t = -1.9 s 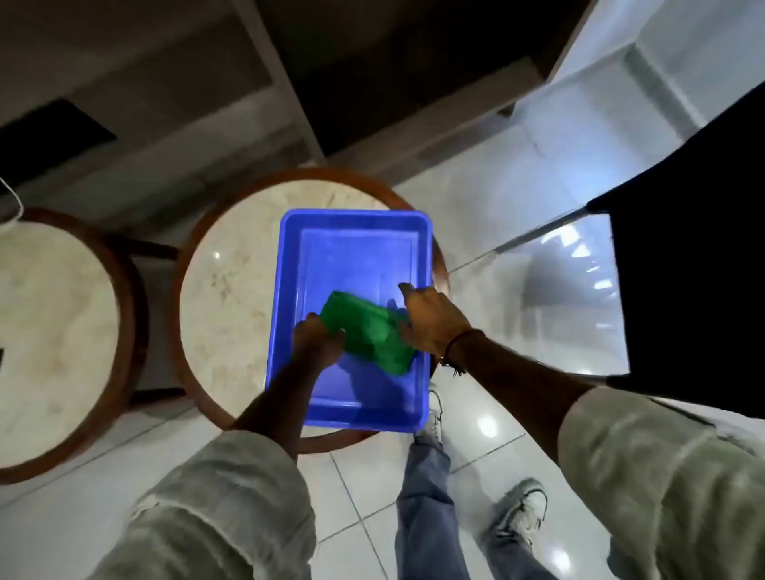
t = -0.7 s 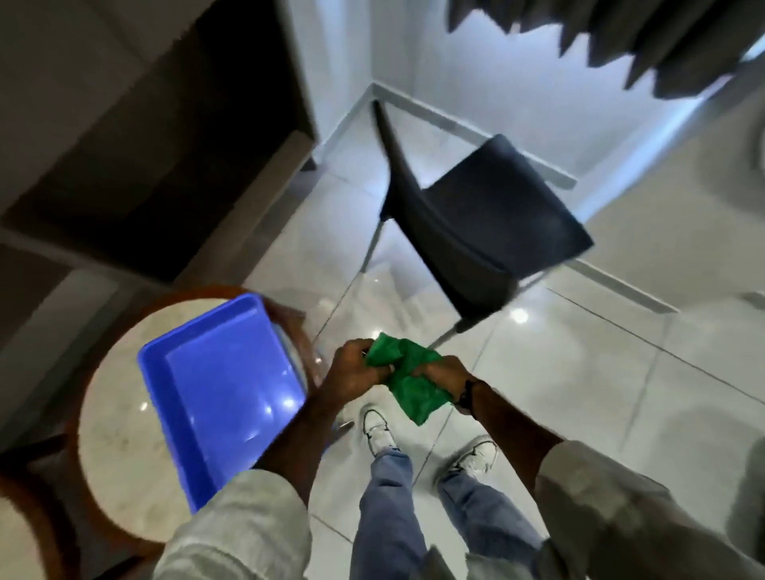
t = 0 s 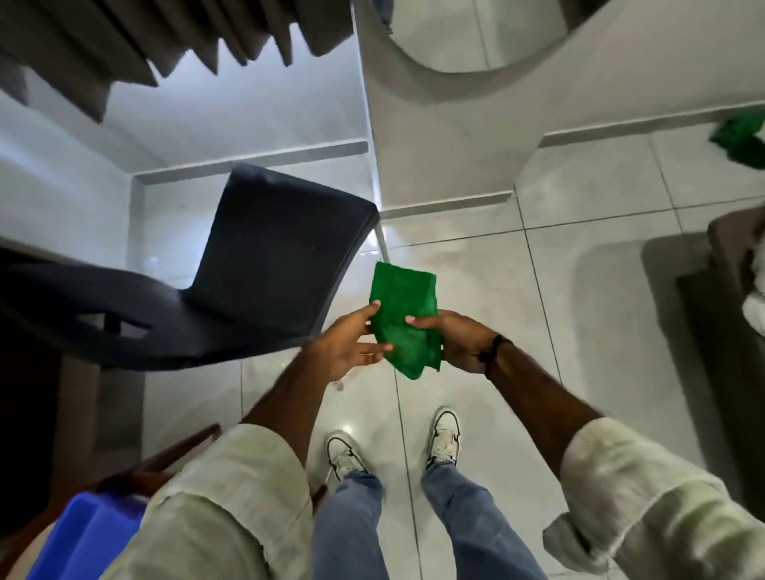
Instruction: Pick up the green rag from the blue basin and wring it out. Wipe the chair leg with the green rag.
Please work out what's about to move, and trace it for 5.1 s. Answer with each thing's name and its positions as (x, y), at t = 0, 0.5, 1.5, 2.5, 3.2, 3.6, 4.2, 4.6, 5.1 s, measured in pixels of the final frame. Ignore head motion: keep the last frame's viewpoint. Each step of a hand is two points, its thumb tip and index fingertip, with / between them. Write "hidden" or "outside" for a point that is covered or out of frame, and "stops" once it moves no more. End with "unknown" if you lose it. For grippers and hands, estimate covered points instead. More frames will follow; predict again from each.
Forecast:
green rag: (404, 318) (392, 327) (340, 369) (338, 380) (336, 377) (339, 381) (334, 372) (334, 370) (337, 357)
left hand: (381, 304)/(390, 318) (378, 310)/(383, 297) (324, 328)/(326, 325) (327, 328)/(331, 328) (323, 327)/(329, 328) (321, 325)/(329, 327) (322, 328)/(328, 328) (324, 328)/(325, 323) (346, 299)/(354, 289)
right hand: (406, 324)/(396, 319) (397, 318)/(381, 319) (333, 372)/(352, 363) (344, 376)/(343, 379) (341, 373)/(339, 378) (346, 378)/(344, 384) (340, 366)/(337, 370) (343, 373)/(341, 373) (344, 356)/(343, 355)

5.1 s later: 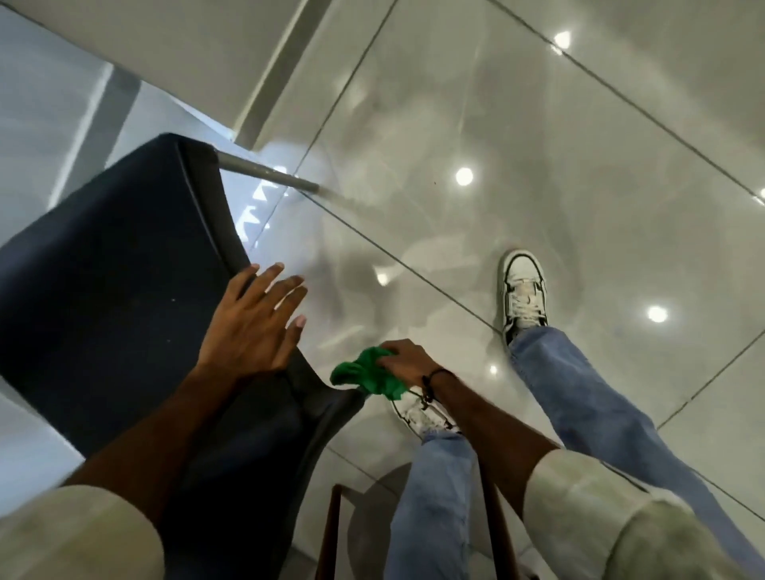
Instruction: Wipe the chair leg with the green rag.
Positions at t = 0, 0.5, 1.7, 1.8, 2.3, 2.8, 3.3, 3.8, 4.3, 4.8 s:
green rag: (371, 372) (363, 374) (427, 241) (436, 216) (399, 154) (306, 162) (271, 163) (263, 167) (272, 171) (288, 173)
left hand: (299, 315)/(296, 286) (295, 313)/(298, 289) (388, 224)/(381, 221) (395, 205)/(388, 199) (363, 169)/(377, 155) (190, 145)/(173, 128) (197, 157)/(202, 140) (197, 162)/(211, 161) (199, 164)/(211, 149) (202, 167)/(212, 147)
right hand: (377, 364)/(375, 359) (351, 372)/(369, 349) (462, 220)/(463, 214) (464, 196)/(465, 191) (399, 127)/(391, 137) (320, 158)/(311, 140) (271, 160)/(272, 146) (252, 143)/(265, 146) (268, 150)/(274, 156) (285, 160)/(282, 169)

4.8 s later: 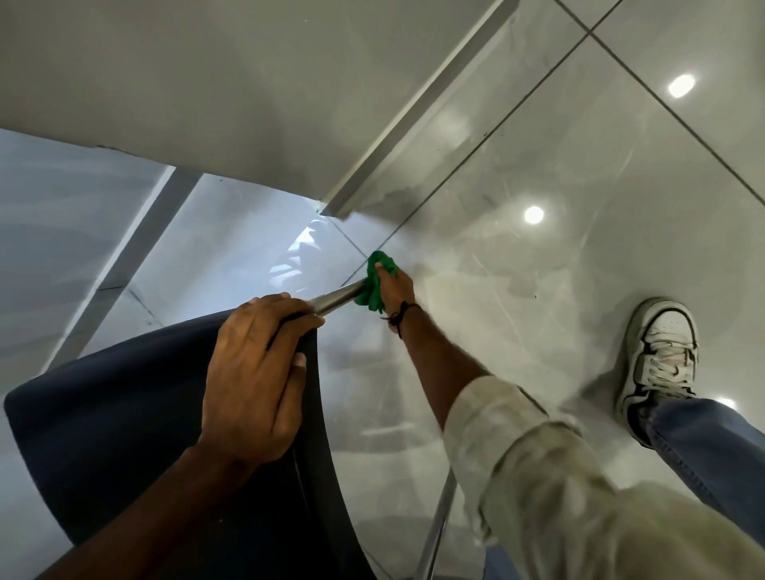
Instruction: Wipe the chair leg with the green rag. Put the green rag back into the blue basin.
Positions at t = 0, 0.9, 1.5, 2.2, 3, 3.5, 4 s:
green rag: (377, 280) (365, 288) (367, 285) (417, 338) hidden hidden outside
left hand: (300, 354)/(314, 318) (298, 352)/(312, 318) (298, 350)/(312, 314) (402, 330)/(372, 313) unknown
right hand: (377, 267)/(371, 272) (366, 275)/(361, 278) (367, 275)/(366, 277) (425, 318)/(402, 315) unknown

